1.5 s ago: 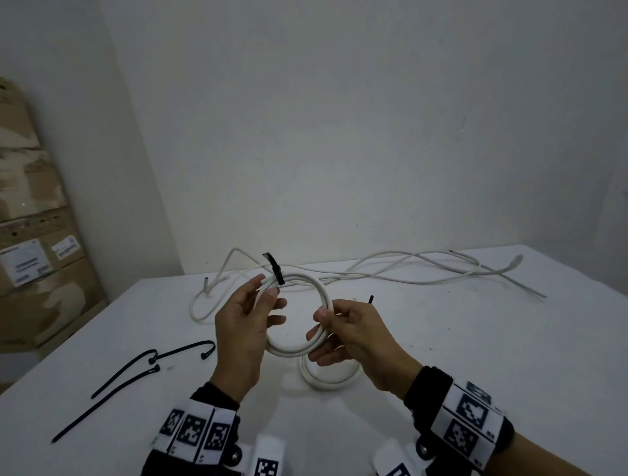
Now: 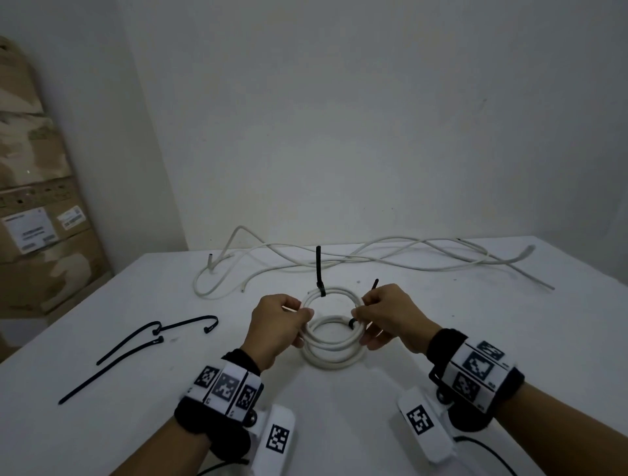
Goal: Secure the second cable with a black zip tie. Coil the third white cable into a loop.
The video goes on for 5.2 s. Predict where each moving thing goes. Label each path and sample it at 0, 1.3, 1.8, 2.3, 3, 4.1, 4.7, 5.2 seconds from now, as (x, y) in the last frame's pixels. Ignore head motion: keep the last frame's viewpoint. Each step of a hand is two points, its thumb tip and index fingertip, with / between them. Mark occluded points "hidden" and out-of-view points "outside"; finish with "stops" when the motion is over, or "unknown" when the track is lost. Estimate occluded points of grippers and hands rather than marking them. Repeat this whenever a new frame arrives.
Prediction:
coiled white cable with black zip tie: (333, 317) (335, 336) stops
white cable: (343, 257) (343, 257) (347, 249) (347, 199) (309, 38) (320, 170) (322, 207) (306, 218)
left hand: (310, 309)/(303, 311) (312, 284)/(305, 290) (318, 242)/(312, 246) (314, 220)/(305, 209) (300, 111)/(301, 142) (296, 176)/(298, 202) (320, 189)/(335, 209) (292, 176)/(302, 190)
right hand: (353, 313)/(360, 318) (372, 284)/(382, 291) (375, 256)/(384, 255) (379, 200)/(386, 204) (349, 33)/(353, 26) (345, 172)/(361, 183) (314, 227)/(322, 225) (319, 189)/(326, 165)

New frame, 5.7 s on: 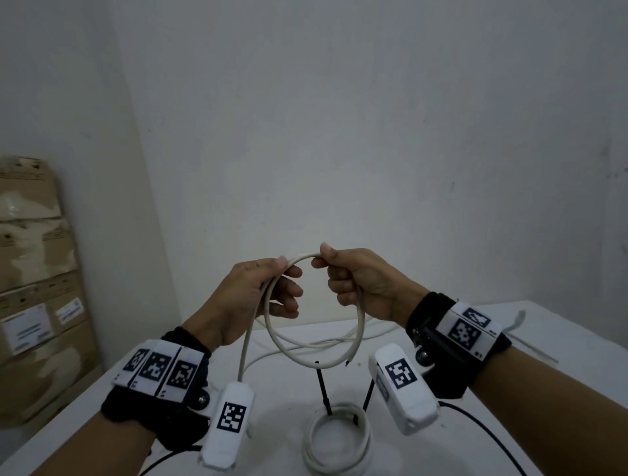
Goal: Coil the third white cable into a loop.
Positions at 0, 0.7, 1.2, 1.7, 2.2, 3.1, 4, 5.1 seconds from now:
white cable: (313, 309) (318, 267) (335, 245) (323, 267) (321, 320) (337, 305) (315, 296) (292, 307)
left hand: (286, 256)/(302, 276) (278, 246)/(287, 260) (291, 277)/(304, 294) (294, 288)/(315, 289) (265, 278)/(295, 299) (254, 302)/(270, 311) (271, 300)/(298, 295) (260, 270)/(273, 280)
right hand: (319, 243)/(316, 264) (360, 224)/(356, 233) (383, 212)/(387, 236) (374, 239)/(366, 261) (336, 260)/(341, 282) (352, 273)/(350, 279) (348, 262)/(339, 273) (320, 290)/(306, 293)

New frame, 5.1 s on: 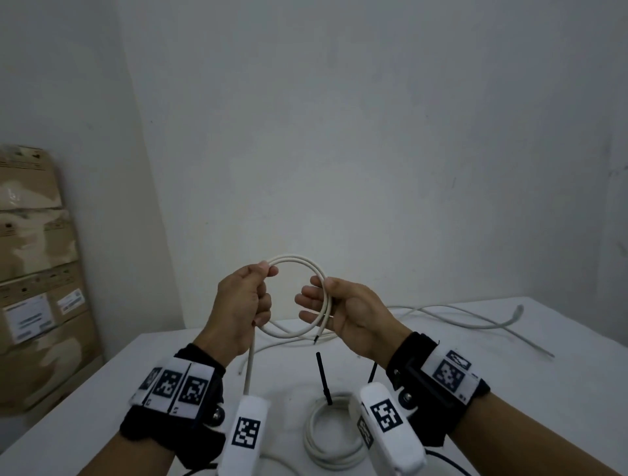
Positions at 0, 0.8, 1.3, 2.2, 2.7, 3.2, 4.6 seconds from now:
white cable: (294, 297) (283, 271) (250, 281) (194, 279) (175, 315) (226, 360) (225, 342)
left hand: (264, 261)/(276, 271) (324, 297)/(307, 285) (295, 289)/(294, 297) (183, 258)/(201, 255) (188, 281)/(202, 280) (235, 324)/(241, 332) (191, 308)/(222, 303)
right hand: (322, 282)/(309, 284) (310, 259)/(302, 263) (277, 267)/(270, 261) (185, 405)/(198, 378) (207, 377)/(209, 381) (223, 324)/(241, 311) (292, 299)/(291, 310)

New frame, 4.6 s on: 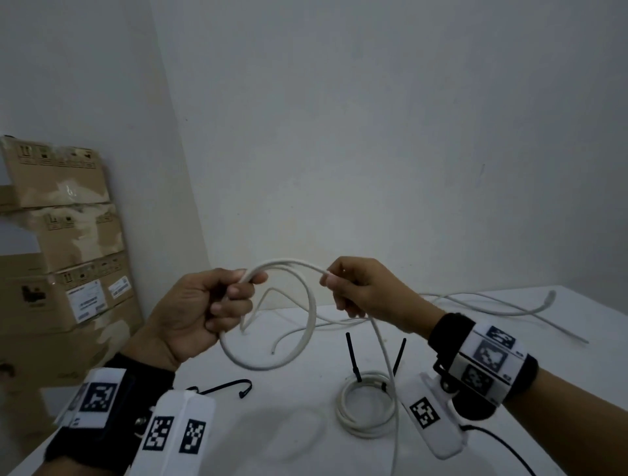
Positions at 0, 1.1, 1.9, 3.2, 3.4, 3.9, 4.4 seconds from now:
white cable: (270, 314) (283, 266) (290, 280) (306, 325) (307, 329) (313, 334) (304, 337)
left hand: (245, 281)/(267, 279) (245, 251)/(258, 243) (258, 256)/(273, 254) (275, 289)/(297, 291) (273, 292)/(295, 292) (280, 290)/(298, 300) (275, 300)/(283, 312)
right hand: (326, 278)/(326, 289) (321, 315)/(312, 301) (295, 333)/(298, 338) (322, 274)/(317, 279) (319, 278)/(309, 279) (319, 274)/(311, 297) (319, 278)/(306, 284)

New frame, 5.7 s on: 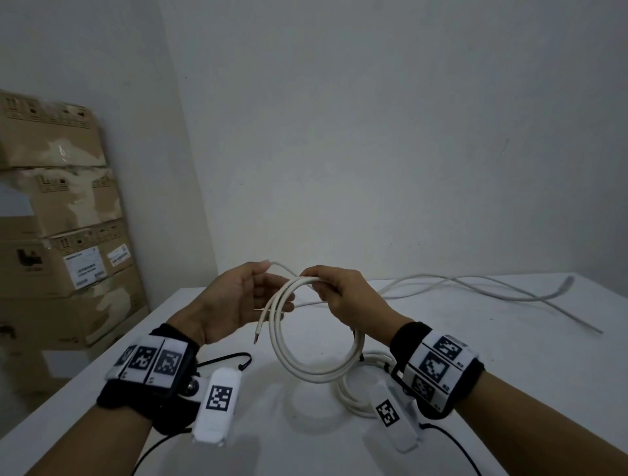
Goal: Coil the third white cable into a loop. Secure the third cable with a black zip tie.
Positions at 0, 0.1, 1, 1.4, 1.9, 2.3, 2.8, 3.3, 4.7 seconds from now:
white cable: (314, 329) (312, 328) (294, 333) (292, 333) (274, 327) (201, 347) (158, 373) (203, 362) (314, 340)
black zip tie: (225, 358) (225, 358) (225, 358) (225, 358) (225, 358) (225, 358) (166, 368) (221, 340) (370, 302)
left hand: (272, 264)/(294, 288) (290, 272)/(307, 292) (268, 292)/(272, 305) (262, 294)/(269, 306) (246, 285)/(246, 298) (191, 297)/(201, 313) (146, 322)/(125, 331) (189, 312)/(175, 319) (309, 293)/(324, 295)
right hand: (313, 280)/(300, 277) (311, 281)/(298, 278) (318, 288)/(302, 286) (312, 286)/(301, 284) (306, 296)/(291, 306) (268, 319)/(263, 324) (238, 374)/(246, 371) (290, 343)/(290, 337) (330, 324)/(326, 316)

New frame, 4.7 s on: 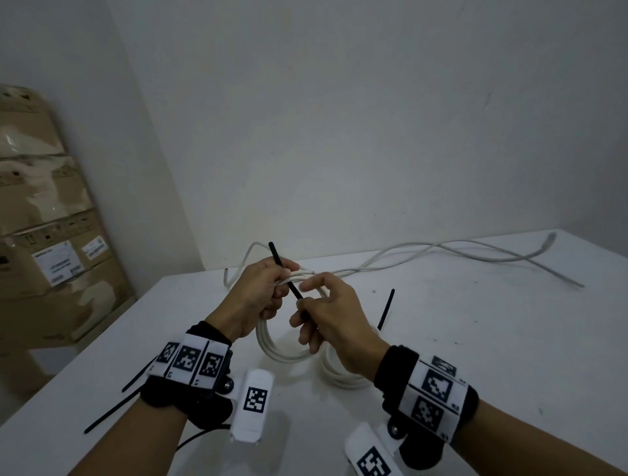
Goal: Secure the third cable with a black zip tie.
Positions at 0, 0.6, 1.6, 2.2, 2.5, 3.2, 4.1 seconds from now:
white cable: (290, 319) (290, 318) (286, 321) (288, 319) (289, 319) (309, 332) (341, 337)
black zip tie: (289, 281) (305, 264) (303, 266) (307, 266) (308, 271) (313, 284) (330, 258)
left hand: (282, 272)/(299, 272) (301, 275)/(316, 288) (292, 275)/(308, 285) (289, 271)/(313, 274) (294, 271)/(314, 280) (305, 269)/(311, 275) (329, 284)/(330, 292)
right hand: (304, 301)/(300, 293) (309, 264)/(302, 276) (309, 266)/(300, 280) (311, 267)/(307, 278) (310, 271)/(305, 284) (312, 263)/(318, 269) (327, 218)/(334, 224)

